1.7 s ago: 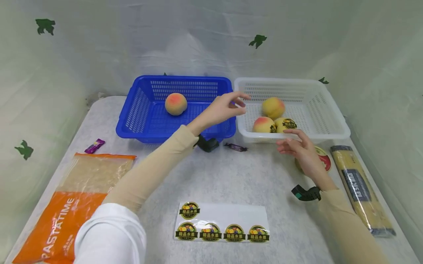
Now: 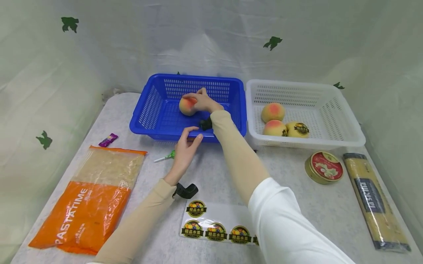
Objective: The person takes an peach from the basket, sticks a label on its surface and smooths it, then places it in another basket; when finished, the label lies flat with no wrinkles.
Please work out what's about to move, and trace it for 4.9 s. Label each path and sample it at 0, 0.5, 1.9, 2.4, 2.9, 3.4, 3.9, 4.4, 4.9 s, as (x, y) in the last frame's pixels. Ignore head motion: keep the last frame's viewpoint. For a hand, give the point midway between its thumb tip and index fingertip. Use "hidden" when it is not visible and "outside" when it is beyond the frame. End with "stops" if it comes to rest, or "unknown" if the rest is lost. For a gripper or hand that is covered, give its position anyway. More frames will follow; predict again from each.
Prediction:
yellow-pink peach: (188, 106) (193, 103) (232, 167) stops
black and gold fruit label: (196, 209) (196, 209) (196, 209) (196, 209) (196, 209) (201, 199) (200, 198) (201, 198) (216, 183)
white sticker sheet: (225, 224) (225, 224) (225, 224) (225, 224) (225, 224) (230, 218) stops
left hand: (194, 132) (194, 132) (194, 130) (202, 171) (192, 205) (193, 195) (193, 197) (192, 197) (195, 191)
right hand: (180, 103) (185, 98) (225, 167) (221, 162) (199, 200) (196, 198) (199, 198) (200, 199) (211, 175)

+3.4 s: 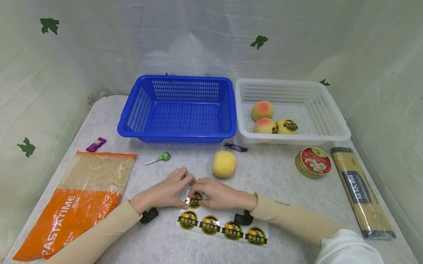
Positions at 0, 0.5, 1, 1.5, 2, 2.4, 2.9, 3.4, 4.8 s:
black and gold fruit label: (194, 200) (193, 199) (194, 199) (208, 184) (223, 164) stops
left hand: (186, 197) (186, 199) (185, 199) (188, 193) (212, 163) (217, 163) stops
right hand: (189, 199) (192, 200) (193, 201) (203, 176) (219, 158) (221, 160) (221, 163) (224, 157) (223, 162)

